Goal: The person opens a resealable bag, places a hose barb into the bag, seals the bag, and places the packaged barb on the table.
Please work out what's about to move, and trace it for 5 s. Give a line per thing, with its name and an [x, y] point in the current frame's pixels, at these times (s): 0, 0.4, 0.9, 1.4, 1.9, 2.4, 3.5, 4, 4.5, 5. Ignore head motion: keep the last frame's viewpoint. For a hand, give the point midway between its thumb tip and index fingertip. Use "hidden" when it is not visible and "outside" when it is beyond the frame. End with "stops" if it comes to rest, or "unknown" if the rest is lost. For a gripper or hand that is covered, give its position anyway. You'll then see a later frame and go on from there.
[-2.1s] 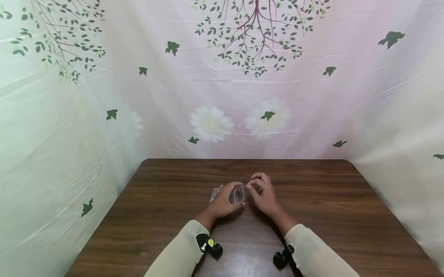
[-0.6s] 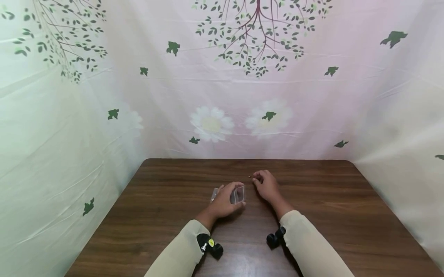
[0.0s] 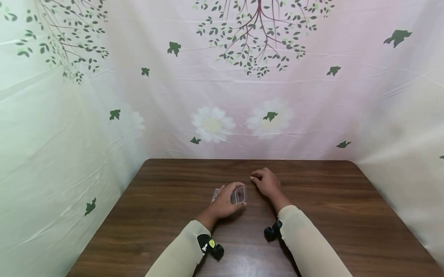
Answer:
clear resealable plastic bag: [237, 195] [236, 195] [237, 196] [237, 196] [237, 195] [236, 195] [234, 182] [240, 189] [246, 195] [249, 197]
small metal hose barb: [251, 178] [251, 178] [252, 178] [252, 182] [252, 187] [243, 190] hidden hidden hidden hidden
left hand: [249, 195] [248, 195] [249, 195] [249, 195] [249, 195] [248, 193] [241, 177] [244, 182] [237, 184] [239, 187]
right hand: [255, 177] [255, 179] [256, 179] [259, 185] [256, 190] [249, 193] [245, 191] [255, 185] [264, 186] [269, 188]

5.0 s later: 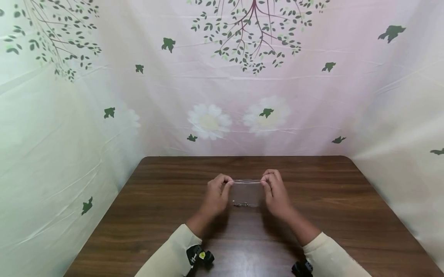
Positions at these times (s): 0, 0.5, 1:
left hand: [236, 184] [243, 185] [248, 185]
right hand: [265, 184] [262, 186] [256, 188]

